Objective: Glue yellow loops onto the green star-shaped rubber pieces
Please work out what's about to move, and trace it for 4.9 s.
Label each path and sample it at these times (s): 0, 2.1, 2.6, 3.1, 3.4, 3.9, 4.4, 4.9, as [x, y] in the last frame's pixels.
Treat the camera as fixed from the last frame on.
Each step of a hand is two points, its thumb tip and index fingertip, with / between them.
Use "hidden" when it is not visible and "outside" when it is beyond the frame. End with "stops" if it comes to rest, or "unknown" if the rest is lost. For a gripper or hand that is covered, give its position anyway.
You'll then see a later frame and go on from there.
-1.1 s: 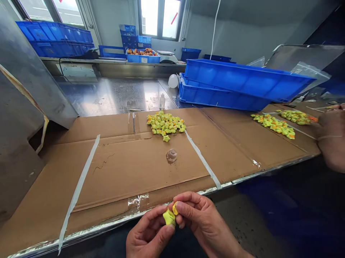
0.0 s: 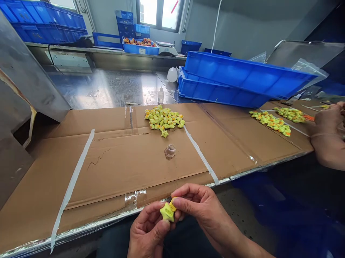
green rubber star: [167, 212] hidden hidden [152, 207] stops
yellow loop: [173, 204] [171, 146] [170, 146] [170, 147] [170, 147] [171, 147] [171, 148] [175, 147]
right hand: [172, 200]/[172, 200] [173, 143]/[171, 145] [172, 143]/[170, 146] [171, 144]/[169, 147] [172, 143]/[170, 146] [173, 144]/[170, 147] [172, 145]/[171, 148] [175, 143]/[174, 144]

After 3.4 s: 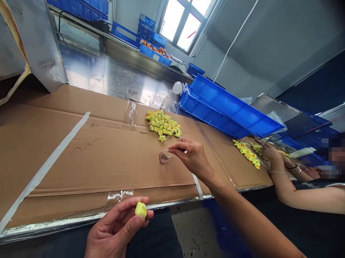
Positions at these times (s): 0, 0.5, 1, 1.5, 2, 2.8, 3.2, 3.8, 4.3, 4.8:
green rubber star: [141, 211] [141, 211] [140, 210] [140, 209] [153, 207] [157, 211] [156, 211] [156, 216] [155, 220] [150, 218]
yellow loop: [168, 151] [169, 152] [169, 153] [172, 153] [181, 169] [162, 202] [160, 204] [158, 208] [158, 212] [153, 208]
left hand: [144, 212]/[141, 199] [142, 211]/[139, 199] [143, 210]/[140, 199] [140, 211]/[139, 199] [158, 211]/[150, 199] [163, 217]/[151, 204] [162, 216]/[151, 203] [162, 220]/[150, 208] [163, 224]/[151, 212] [152, 218]/[151, 205]
right hand: [171, 149]/[168, 150] [171, 149]/[168, 151] [171, 150]/[169, 152] [173, 149]/[172, 150] [181, 163]/[181, 163] [163, 200]/[162, 198] [160, 201]/[159, 200] [157, 205]/[157, 206] [157, 208]/[156, 211] [166, 193]/[158, 182]

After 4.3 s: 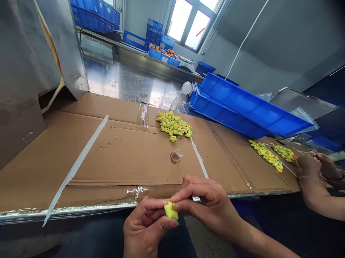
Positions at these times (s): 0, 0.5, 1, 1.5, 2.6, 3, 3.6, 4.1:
green rubber star: [171, 211] [166, 209] [168, 215] [169, 215] [162, 217] [162, 213] [166, 223] [167, 238]
yellow loop: [172, 205] [169, 201] [171, 206] [173, 207] [169, 207] [162, 202] [171, 212] [174, 226]
left hand: [178, 215]/[166, 204] [169, 208]/[166, 198] [175, 217]/[172, 203] [179, 223]/[163, 208] [175, 225]/[162, 215] [167, 213]/[162, 201] [163, 216]/[172, 212] [162, 234]/[172, 223]
right hand: [172, 202]/[171, 204] [180, 187]/[173, 178] [186, 201]/[178, 196] [198, 202]/[194, 196] [184, 222]/[173, 219] [185, 214]/[186, 202] [183, 243]/[186, 203] [183, 252]/[194, 221]

